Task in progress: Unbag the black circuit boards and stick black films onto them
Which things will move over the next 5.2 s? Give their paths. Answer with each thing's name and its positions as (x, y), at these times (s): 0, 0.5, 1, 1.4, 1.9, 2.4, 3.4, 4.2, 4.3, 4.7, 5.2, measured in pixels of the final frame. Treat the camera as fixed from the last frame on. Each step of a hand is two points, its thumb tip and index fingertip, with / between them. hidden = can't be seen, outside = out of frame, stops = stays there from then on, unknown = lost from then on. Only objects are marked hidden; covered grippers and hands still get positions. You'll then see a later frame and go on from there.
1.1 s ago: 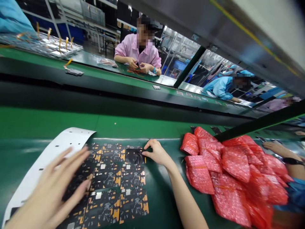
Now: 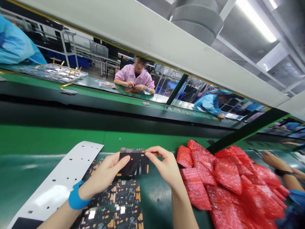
black film: (133, 164) (131, 160) (132, 161) (131, 163) (132, 165) (133, 165) (115, 156) (129, 168) (129, 167) (130, 164) (126, 158)
black circuit board: (134, 162) (132, 158) (132, 161) (132, 162) (132, 164) (134, 163) (116, 154) (129, 165) (129, 165) (130, 161) (128, 154)
left hand: (131, 156)/(136, 158) (128, 153)/(122, 166) (134, 160)/(133, 153) (132, 158)/(130, 152) (134, 169)/(130, 151) (132, 166)/(132, 155) (107, 151)/(115, 142) (122, 161)/(132, 151) (123, 161)/(132, 152) (127, 166)/(132, 155) (121, 159)/(127, 148)
right hand: (146, 152)/(145, 154) (150, 150)/(148, 149) (138, 156)/(136, 161) (133, 173)/(133, 157) (135, 168)/(132, 165) (132, 160)/(134, 161) (131, 190)/(134, 153) (150, 157)/(142, 155) (149, 157)/(144, 154) (149, 162)/(145, 160) (142, 169)/(143, 168)

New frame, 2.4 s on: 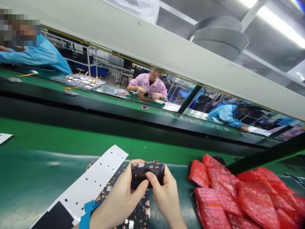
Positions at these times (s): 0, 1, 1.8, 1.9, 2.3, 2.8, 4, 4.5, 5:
black film: (147, 176) (132, 165) (145, 179) (144, 178) (146, 175) (141, 168) (141, 194) (170, 185) (151, 193)
black circuit board: (147, 174) (132, 161) (143, 175) (143, 174) (143, 171) (142, 163) (138, 177) (133, 170) (142, 184)
left hand: (146, 177)/(146, 164) (125, 158)/(132, 149) (140, 171)/(148, 161) (140, 171)/(148, 162) (143, 177)/(146, 165) (137, 168)/(142, 157) (131, 176)/(147, 158) (125, 149)/(145, 166) (134, 160)/(154, 173)
right hand: (146, 170)/(147, 172) (146, 204)/(151, 164) (167, 171)/(157, 166) (165, 171)/(159, 166) (164, 175)/(161, 172) (157, 182)/(159, 182) (165, 199)/(156, 199) (199, 197)/(187, 192) (167, 185)/(167, 190)

